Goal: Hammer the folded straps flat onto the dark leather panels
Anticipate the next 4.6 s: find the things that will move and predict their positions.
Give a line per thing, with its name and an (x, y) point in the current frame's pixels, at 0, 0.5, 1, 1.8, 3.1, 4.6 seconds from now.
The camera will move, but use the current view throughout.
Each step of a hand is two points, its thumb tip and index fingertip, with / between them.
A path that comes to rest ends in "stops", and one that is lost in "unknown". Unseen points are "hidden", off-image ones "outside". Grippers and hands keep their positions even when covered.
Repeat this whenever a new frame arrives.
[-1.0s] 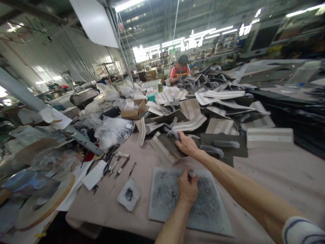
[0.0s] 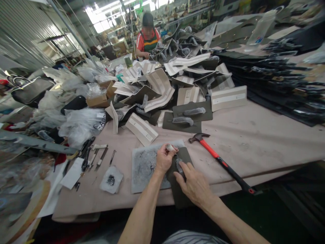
red and black claw hammer: (219, 159) (219, 159) (219, 159) (212, 159) (216, 165) (216, 171)
metal punch tool: (171, 148) (172, 149) (175, 150) (176, 153) (152, 140) (174, 149)
left hand: (176, 149)/(174, 148) (177, 151)/(175, 150) (179, 154)/(179, 153) (178, 157)/(180, 156) (161, 141)/(158, 140) (177, 152)/(178, 151)
right hand: (177, 174)/(179, 164) (178, 171)/(180, 170) (205, 159)/(209, 153) (210, 161)/(221, 166) (187, 168)/(186, 165) (208, 162)/(208, 164)

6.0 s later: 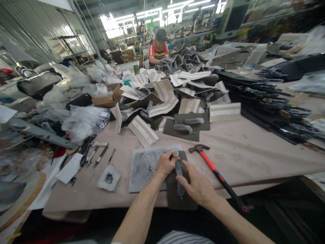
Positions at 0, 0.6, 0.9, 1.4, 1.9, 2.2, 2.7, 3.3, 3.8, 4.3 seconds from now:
red and black claw hammer: (216, 172) (216, 172) (216, 172) (216, 172) (216, 172) (216, 172) (216, 172) (214, 168) (211, 167) hidden
metal punch tool: (175, 155) (160, 158) (157, 159) (160, 156) (159, 156) (152, 156) (168, 151) (169, 152) (172, 153) (172, 154)
dark leather panel with wrapped handle: (181, 180) (173, 164) outside hidden hidden hidden hidden hidden hidden hidden
dark leather panel with wrapped handle: (143, 131) (143, 131) (143, 131) (142, 132) (146, 118) (174, 180) (179, 180) stops
left hand: (178, 158)/(178, 155) (161, 160)/(162, 157) (161, 160)/(162, 158) (163, 161)/(163, 159) (162, 158)/(162, 157) (156, 155)/(156, 154) (173, 152)/(171, 150) (173, 153)/(172, 152) (174, 157)/(176, 156) (174, 157)/(177, 156)
right hand: (183, 174)/(183, 164) (182, 148)/(178, 149) outside (151, 136)/(153, 133) (155, 128)/(156, 127) (186, 171)/(178, 170) (196, 170)/(183, 163) (212, 169)/(212, 166) (202, 156)/(202, 163) unknown

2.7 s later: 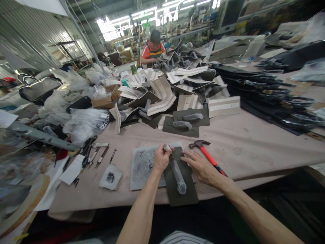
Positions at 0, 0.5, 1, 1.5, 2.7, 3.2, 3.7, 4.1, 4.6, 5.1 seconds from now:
red and black claw hammer: (217, 166) (214, 164) (210, 162) hidden (214, 165) stops
metal punch tool: (167, 148) (168, 149) (171, 150) (171, 151) (153, 135) (145, 147) (168, 145) (171, 147) (173, 149) (174, 149)
dark leather panel with wrapped handle: (179, 176) (179, 176) (179, 176) (179, 176) (166, 168) (175, 168) (182, 179) (181, 176) (182, 177) (183, 178)
left hand: (172, 149)/(170, 147) (172, 150)/(171, 149) (173, 154)/(176, 153) (174, 154)/(176, 153) (162, 137)/(159, 137) (152, 147)/(150, 147) (173, 147)/(170, 144) (176, 148)/(174, 148) (178, 151)/(177, 151) (178, 153)/(178, 153)
right hand: (196, 166)/(182, 160) (212, 164)/(213, 161) (201, 151)/(201, 158) unknown

